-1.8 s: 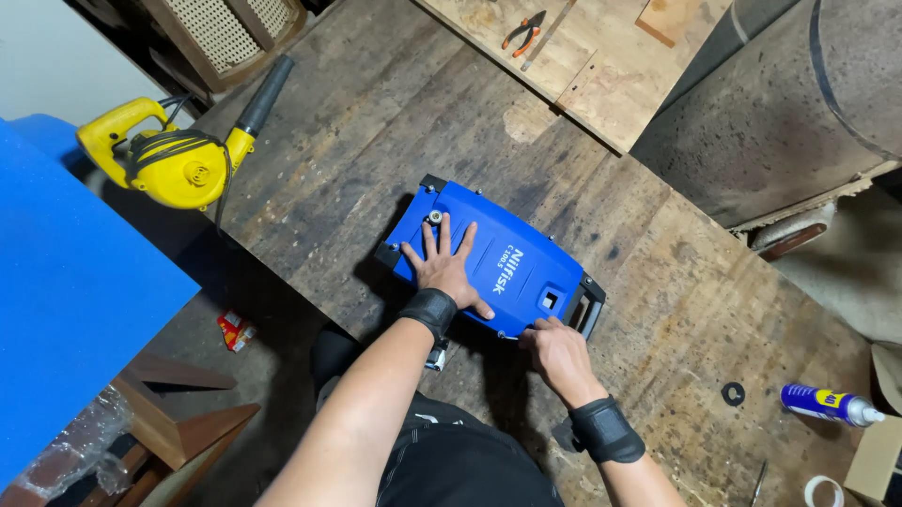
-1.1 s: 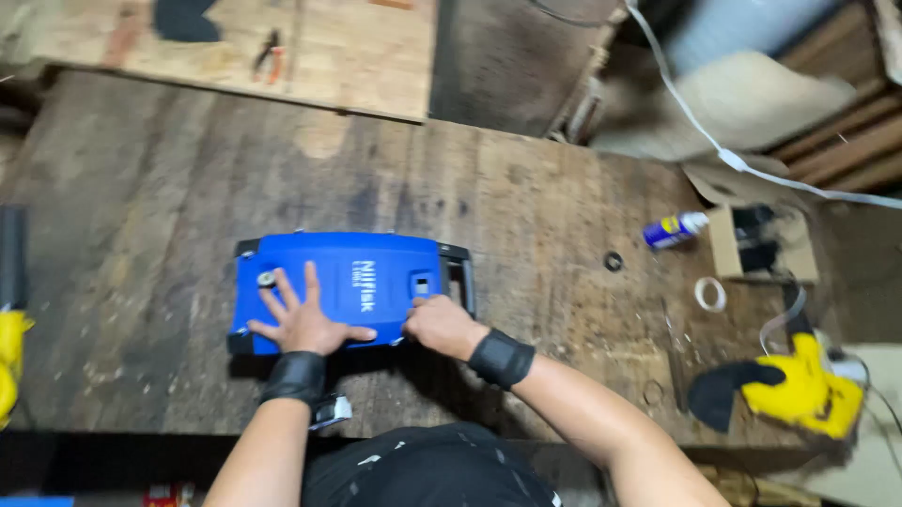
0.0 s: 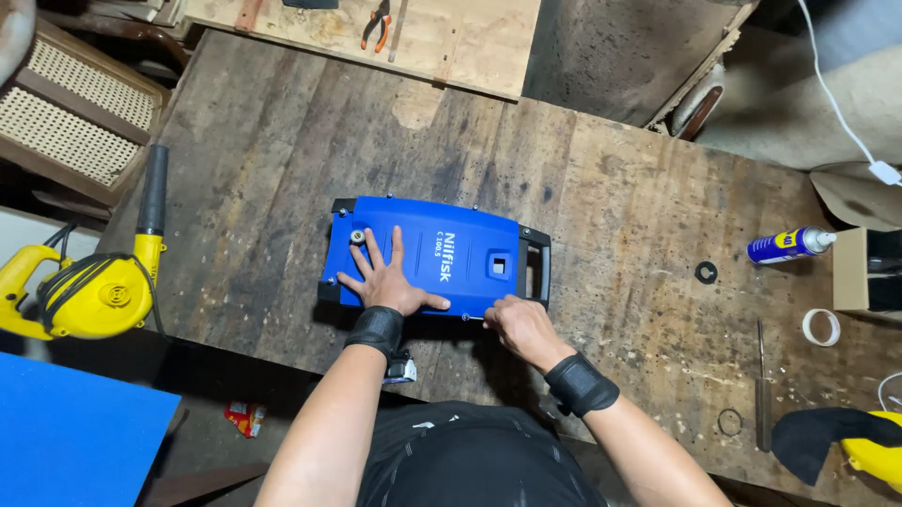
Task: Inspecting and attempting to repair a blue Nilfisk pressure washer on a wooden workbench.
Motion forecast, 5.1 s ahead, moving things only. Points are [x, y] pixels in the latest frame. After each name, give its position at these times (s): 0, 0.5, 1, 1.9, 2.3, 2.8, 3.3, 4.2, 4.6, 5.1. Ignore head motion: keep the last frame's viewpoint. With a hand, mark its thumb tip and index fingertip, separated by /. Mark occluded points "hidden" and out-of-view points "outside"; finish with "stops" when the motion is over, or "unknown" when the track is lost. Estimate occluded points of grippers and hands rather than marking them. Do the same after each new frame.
small metal hex key: [476, 318] [476, 318] [470, 324] [537, 318] [534, 308] [531, 304] [531, 310] [530, 296] [534, 320] [512, 314]
right hand: [495, 323]/[492, 325] [491, 333]/[489, 331] [467, 334]/[481, 336] [544, 316]/[545, 311] [551, 315]/[542, 309] [543, 328]/[537, 320] [545, 332]/[542, 302] [531, 280]/[543, 290] [557, 334]/[559, 336] [508, 338]/[499, 328]

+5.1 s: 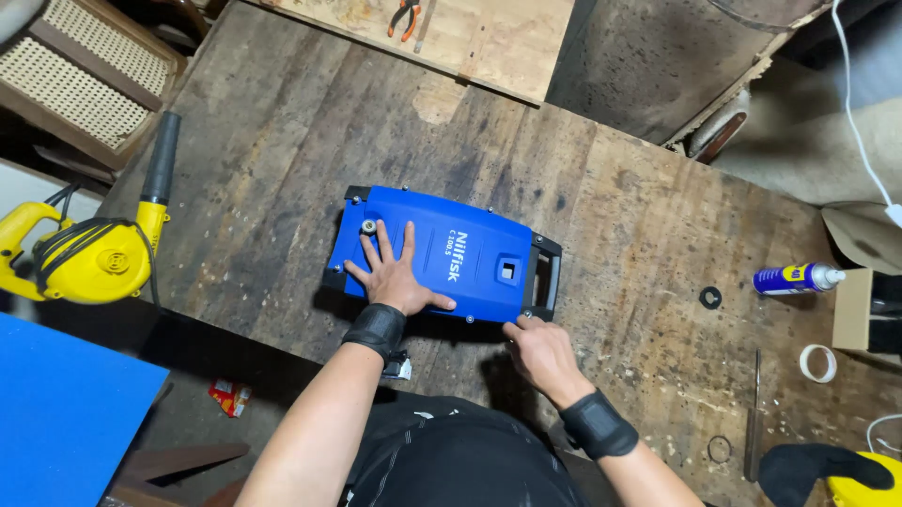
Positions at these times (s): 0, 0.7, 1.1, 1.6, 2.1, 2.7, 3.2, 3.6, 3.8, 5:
small metal hex key: [524, 320] [540, 303] [556, 318] [546, 313] [545, 310] [541, 316] [525, 323] [528, 311] [529, 306] [537, 336]
right hand: [518, 343]/[510, 333] [546, 283]/[556, 288] [564, 300]/[571, 308] [560, 293]/[567, 312] [562, 299]/[569, 313] [561, 320]/[571, 330] [525, 349]/[515, 337] [508, 291]/[519, 293] [529, 283]/[537, 290] [539, 346]/[551, 360]

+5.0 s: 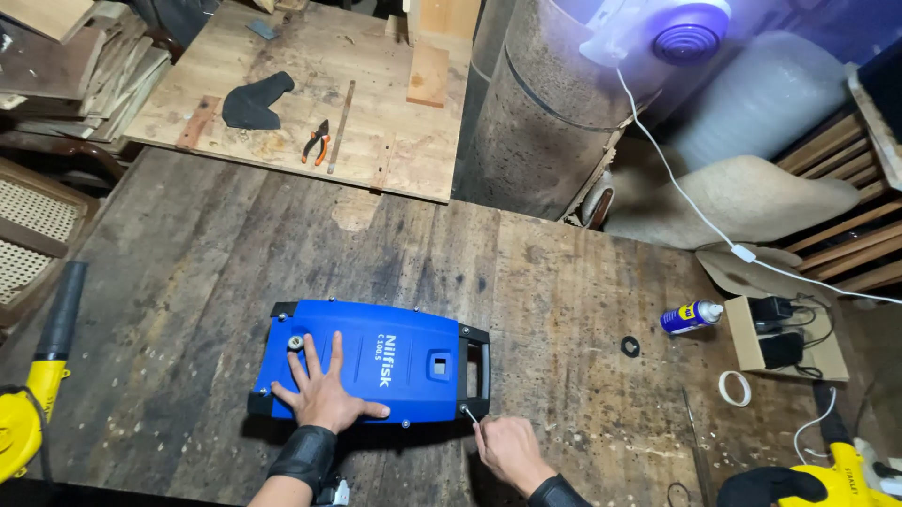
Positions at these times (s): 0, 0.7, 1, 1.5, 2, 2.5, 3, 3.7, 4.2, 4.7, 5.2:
blue Nilfisk pressure washer: [372, 362] [376, 361] [375, 362] [351, 362] [357, 363] [357, 364] [354, 360] stops
small metal hex key: [471, 415] [475, 411] [468, 421] [459, 404] [459, 395] [462, 400] [462, 395] [462, 391] [432, 401] [446, 381] [452, 408]
left hand: [387, 420]/[333, 333] [421, 410]/[343, 346] [427, 410]/[348, 339] [394, 415]/[351, 323] [392, 421]/[359, 325] [387, 429]/[365, 328] stops
right hand: [474, 426]/[488, 438] [477, 423]/[486, 429] [473, 433]/[478, 435] [469, 411]/[475, 408] [469, 402]/[473, 399] [475, 404]/[473, 401] [427, 427]/[436, 418] [476, 382]/[490, 389] [422, 429]/[430, 419] [446, 359]/[456, 357] [477, 434]/[474, 426]

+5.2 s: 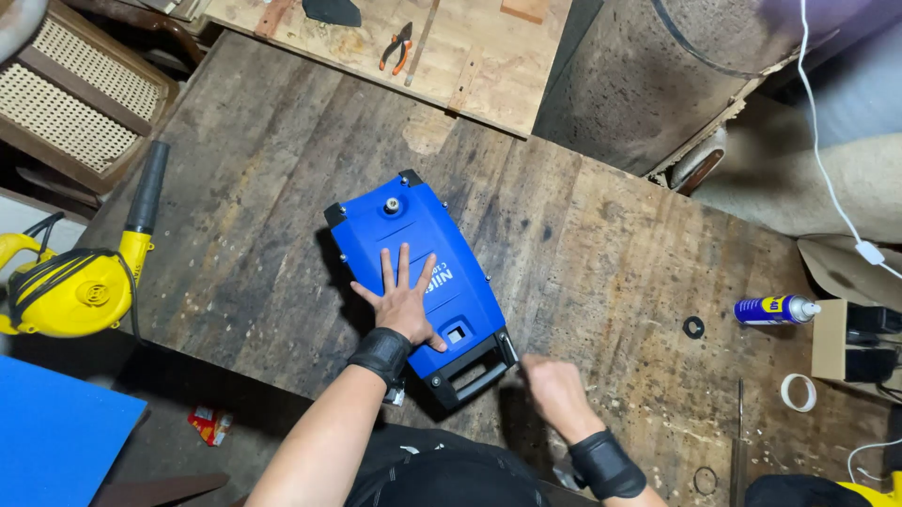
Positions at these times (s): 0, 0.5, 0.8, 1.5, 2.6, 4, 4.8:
blue Nilfisk pressure washer: [419, 283] [417, 287] [418, 289] [417, 291] [427, 299] [415, 308] [423, 297]
small metal hex key: [512, 349] [514, 335] [515, 327] [506, 359] [502, 374] [474, 344] [466, 339]
left hand: [442, 355]/[432, 255] [441, 355]/[432, 258] [441, 358]/[431, 259] [451, 347]/[438, 260] [456, 352]/[439, 263] [435, 364]/[434, 281] [439, 361]/[439, 277]
right hand: [533, 378]/[531, 371] [482, 317]/[484, 309] [526, 316]/[534, 315] [516, 364]/[529, 370] [503, 391]/[510, 392] [488, 352]/[488, 348] [462, 367]/[469, 361]

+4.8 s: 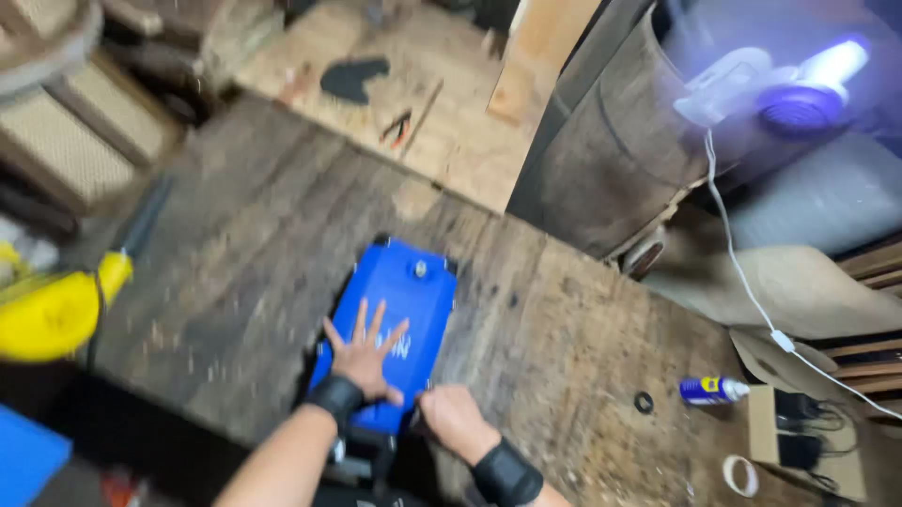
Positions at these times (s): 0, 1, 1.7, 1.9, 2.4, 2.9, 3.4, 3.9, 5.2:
small metal hex key: [424, 390] [444, 400] [441, 401] [440, 402] [438, 403] [439, 394] [440, 386] [418, 393] [435, 392]
left hand: [396, 412]/[402, 327] [385, 424]/[403, 333] [377, 417]/[399, 334] [378, 423]/[397, 333] [378, 421]/[397, 334] stops
right hand: [419, 420]/[427, 414] [461, 409]/[463, 411] [393, 394]/[394, 385] [419, 363]/[418, 355] [459, 417]/[463, 416] [390, 387]/[393, 383] [462, 383]/[466, 383] [411, 420]/[403, 414] [439, 394]/[454, 397]

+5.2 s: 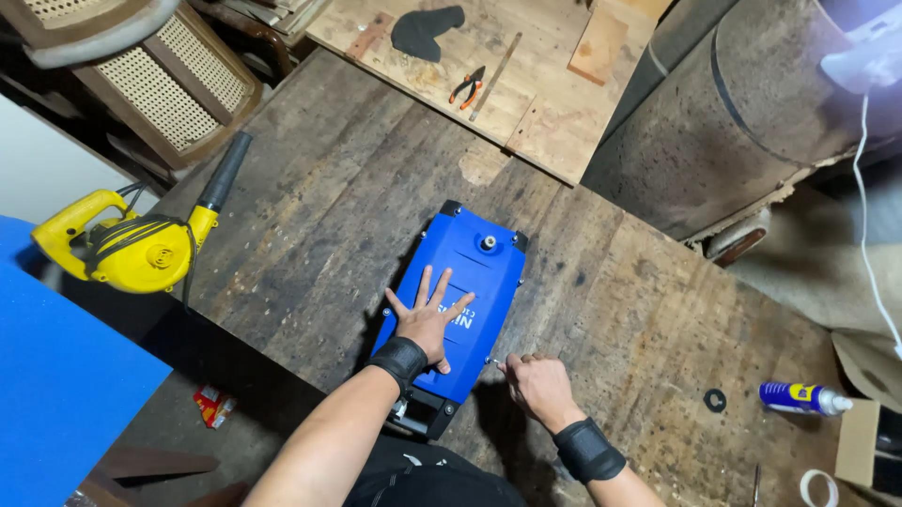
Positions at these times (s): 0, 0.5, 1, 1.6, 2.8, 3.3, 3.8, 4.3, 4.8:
blue Nilfisk pressure washer: [447, 313] [450, 313] [453, 312] [449, 314] [441, 305] [443, 303] [439, 302] stops
small metal hex key: [498, 363] [488, 372] [507, 381] [558, 400] [500, 371] [494, 370] [492, 370] [487, 344] [508, 360]
left hand: [444, 378]/[473, 296] [437, 380]/[476, 302] [496, 384]/[477, 287] [423, 352]/[485, 331] [475, 362]/[474, 288] [475, 363]/[475, 287] [471, 362]/[472, 287] [437, 367]/[474, 292] [439, 360]/[473, 283]
right hand: [501, 366]/[517, 371] [488, 376]/[501, 395] [504, 388]/[514, 390] [559, 404]/[557, 399] [501, 380]/[498, 367] [501, 382]/[493, 371] [505, 395]/[490, 383] [486, 348]/[494, 351] [527, 359]/[525, 350]

